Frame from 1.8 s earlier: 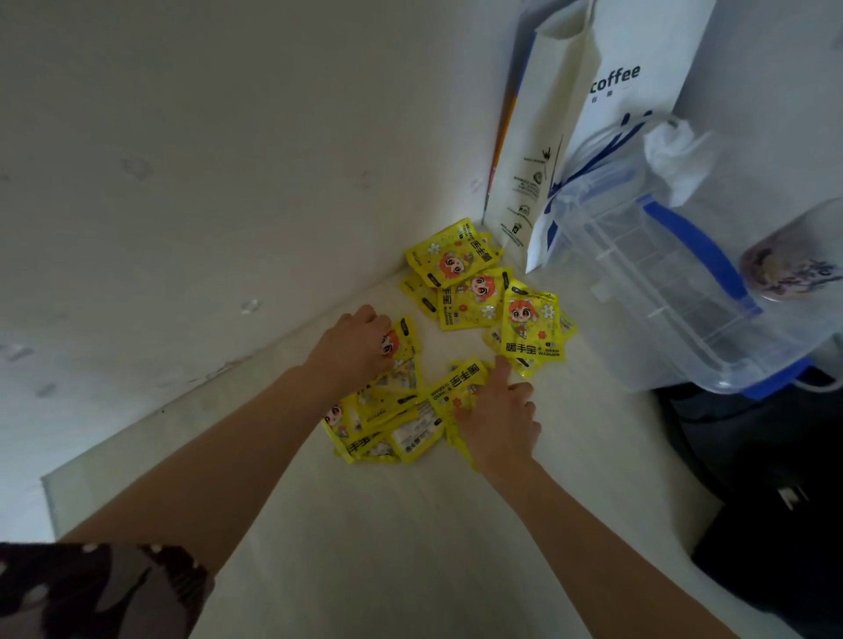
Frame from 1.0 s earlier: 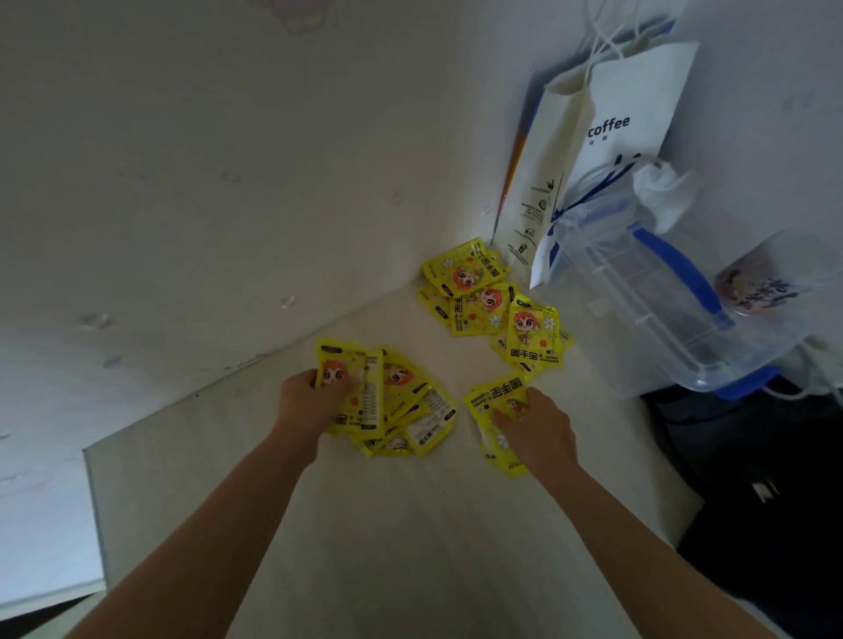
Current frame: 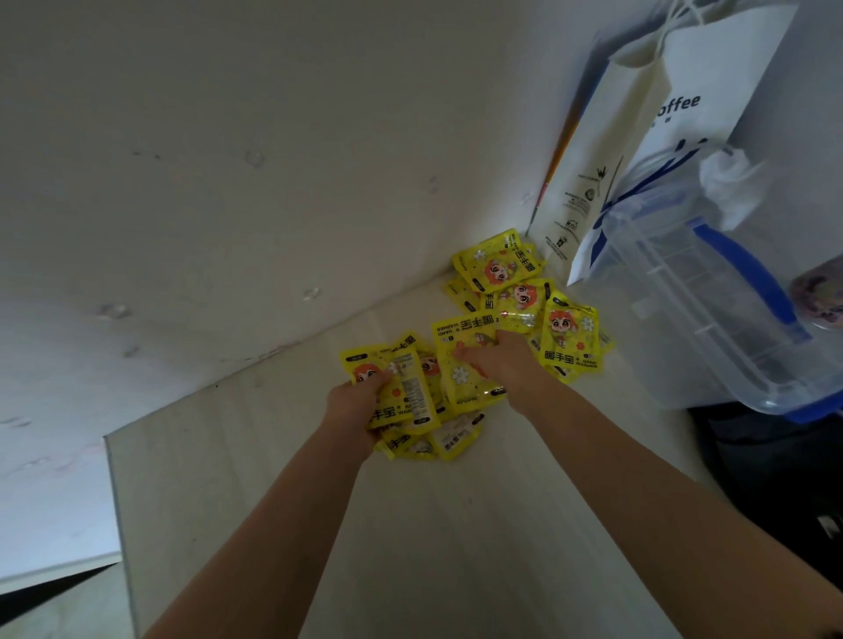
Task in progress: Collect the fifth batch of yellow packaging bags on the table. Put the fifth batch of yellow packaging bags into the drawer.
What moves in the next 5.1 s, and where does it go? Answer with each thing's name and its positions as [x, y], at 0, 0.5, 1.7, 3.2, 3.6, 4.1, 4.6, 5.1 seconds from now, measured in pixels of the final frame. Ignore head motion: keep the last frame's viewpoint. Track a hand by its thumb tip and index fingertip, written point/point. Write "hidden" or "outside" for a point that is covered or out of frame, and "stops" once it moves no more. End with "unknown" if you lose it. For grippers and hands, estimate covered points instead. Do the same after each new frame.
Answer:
bunch of yellow packets: [391, 386] [375, 391] [388, 432] outside outside hidden outside outside
bunch of yellow packets: [470, 361] [444, 360] [505, 425] outside hidden hidden hidden outside
left hand: [399, 372]/[392, 379] [383, 380]/[376, 385] [396, 420]/[393, 423] outside outside unknown
right hand: [452, 348]/[463, 346] [423, 353]/[442, 350] [487, 420]/[505, 405] outside unknown

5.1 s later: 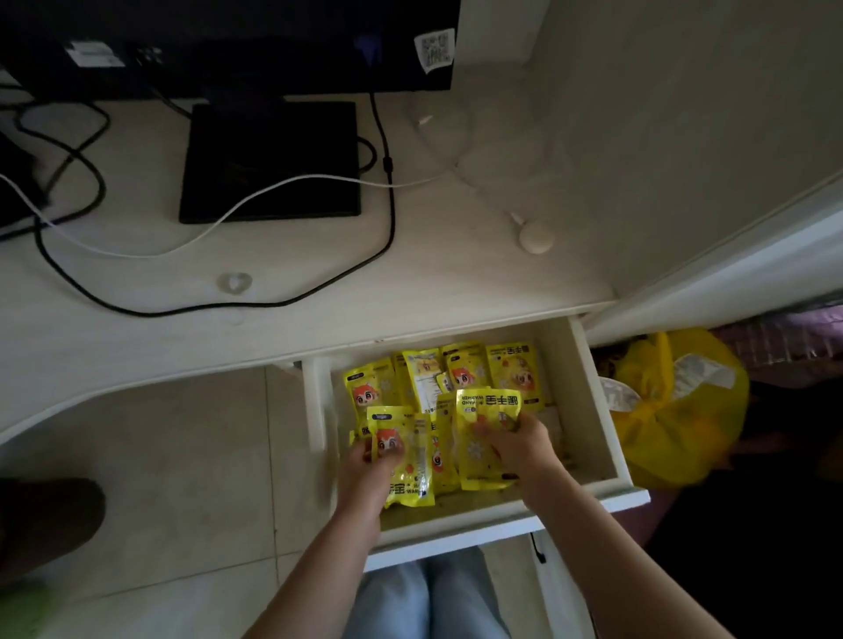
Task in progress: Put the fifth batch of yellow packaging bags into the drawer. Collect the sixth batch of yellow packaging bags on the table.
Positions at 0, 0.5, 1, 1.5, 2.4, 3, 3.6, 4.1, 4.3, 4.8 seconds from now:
bunch of yellow packets: [402, 455] [398, 459] [397, 458] [385, 464] [385, 464] hidden hidden hidden hidden hidden
bunch of yellow packets: [485, 437] [477, 445] [462, 447] [460, 488] hidden hidden hidden hidden hidden hidden
left hand: [404, 445]/[394, 435] [402, 454]/[394, 444] [388, 472]/[377, 446] [324, 522]/[321, 497] outside outside outside outside outside outside
right hand: [475, 419]/[486, 420] [461, 437]/[468, 433] [490, 443]/[493, 446] [424, 465]/[417, 445] outside outside outside outside outside outside

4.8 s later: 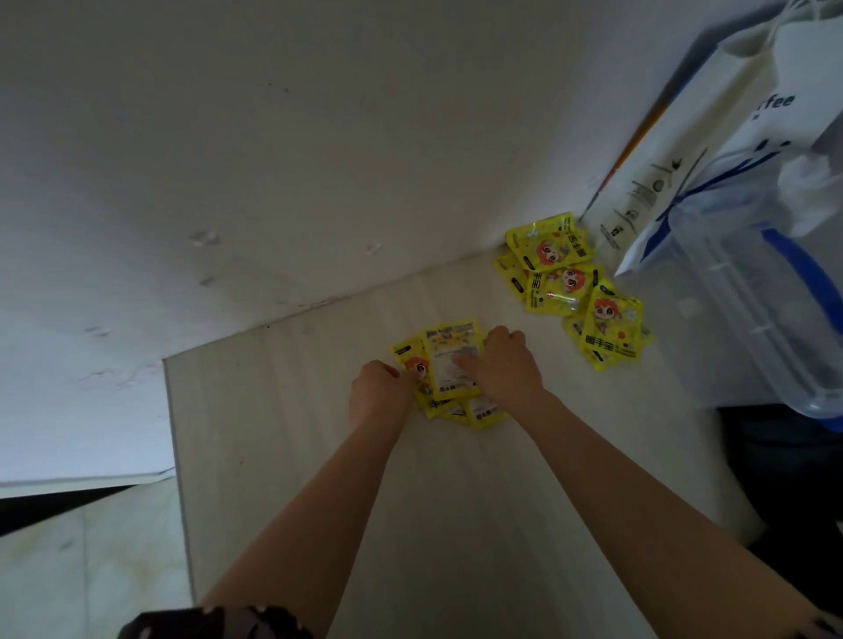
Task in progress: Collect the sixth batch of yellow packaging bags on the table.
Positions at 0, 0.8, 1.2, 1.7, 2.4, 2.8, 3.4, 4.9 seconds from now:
bunch of yellow packets: [418, 372] [430, 367] [423, 364] [431, 374] [439, 374] [438, 390] [440, 399] [529, 274]
bunch of yellow packets: [456, 360] [485, 362] [503, 380] [501, 383] [493, 388] [494, 404] [498, 407] [636, 340]
left hand: [415, 367]/[399, 375] [444, 365]/[397, 367] [425, 373]/[395, 358] [436, 384]/[427, 372] [455, 385]/[440, 374] [450, 400]/[430, 385] [454, 410]/[442, 395] [539, 291]/[534, 275]
right hand: [453, 354]/[490, 343] [471, 370]/[502, 352] [508, 384]/[533, 374] [498, 386]/[519, 380] [487, 396]/[509, 382] [486, 415]/[497, 406] [494, 411]/[503, 406] [620, 343]/[627, 332]

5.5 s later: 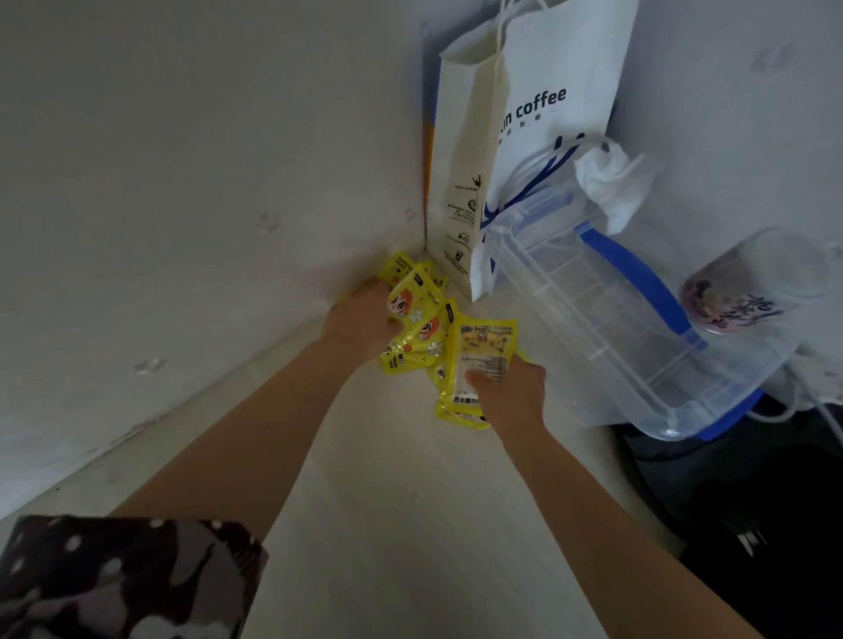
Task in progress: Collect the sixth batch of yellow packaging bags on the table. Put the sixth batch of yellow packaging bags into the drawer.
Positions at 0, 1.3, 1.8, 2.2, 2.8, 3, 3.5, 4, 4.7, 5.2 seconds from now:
bunch of yellow packets: [414, 316] [346, 523] outside outside outside outside outside outside outside outside
bunch of yellow packets: [478, 369] [502, 510] outside outside outside hidden hidden outside outside outside
left hand: [397, 324]/[387, 300] [365, 577]/[349, 553] outside outside unknown
right hand: [463, 368]/[480, 367] [491, 578]/[502, 549] outside outside unknown

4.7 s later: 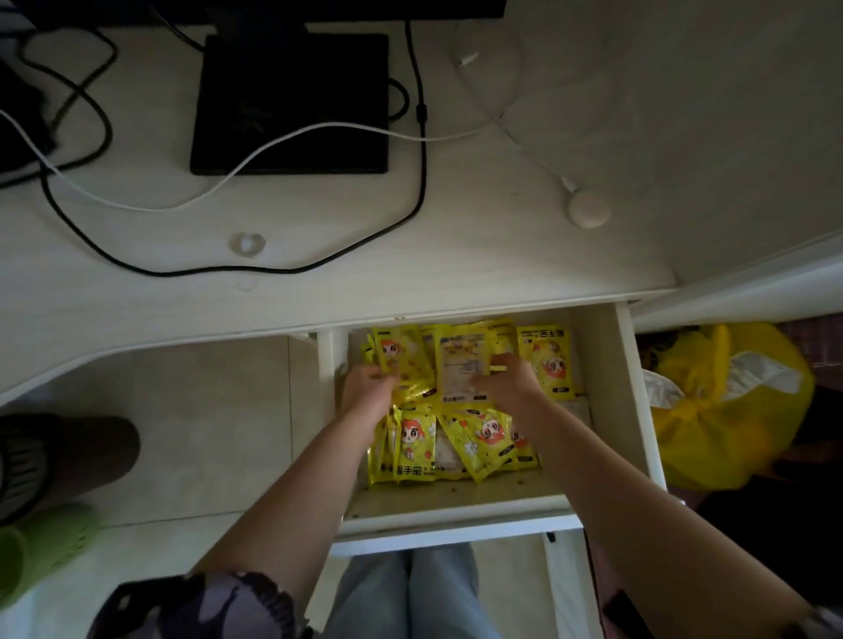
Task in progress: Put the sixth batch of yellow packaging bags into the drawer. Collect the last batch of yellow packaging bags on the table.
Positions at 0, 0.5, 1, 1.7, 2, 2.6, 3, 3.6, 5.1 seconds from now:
left hand: [401, 375]/[386, 373] [395, 409]/[385, 391] [265, 515]/[262, 485] outside outside outside outside outside outside
right hand: [471, 381]/[489, 360] [497, 391]/[496, 368] [357, 467]/[356, 435] outside outside outside outside outside outside

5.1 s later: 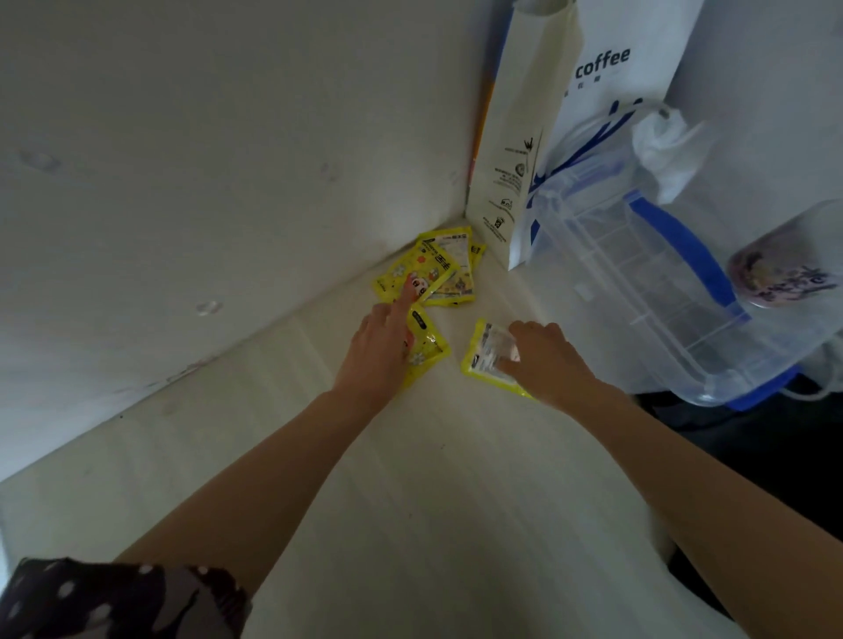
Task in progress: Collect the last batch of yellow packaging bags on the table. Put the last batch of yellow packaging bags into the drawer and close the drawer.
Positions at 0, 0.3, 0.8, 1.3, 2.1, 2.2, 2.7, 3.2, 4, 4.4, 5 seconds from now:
bunch of yellow packets: [419, 343] [410, 309] [418, 287] [411, 330] [384, 314] [387, 312] [380, 329] [366, 465] outside outside outside
bunch of yellow packets: [498, 356] [492, 300] [465, 260] [458, 307] [463, 264] [459, 261] [455, 293] [495, 429] outside outside outside
left hand: [403, 345]/[409, 282] [398, 310]/[393, 294] [416, 296]/[411, 270] [404, 337]/[395, 323] [389, 316]/[376, 302] [391, 312]/[380, 299] [383, 328]/[368, 318] [385, 460]/[363, 455] outside outside outside
right hand: [497, 358]/[510, 342] [483, 289]/[506, 285] [459, 253]/[475, 252] [451, 302]/[472, 292] [448, 255]/[461, 258] [442, 252]/[456, 251] [439, 278]/[453, 278] [493, 420]/[511, 404] outside outside outside

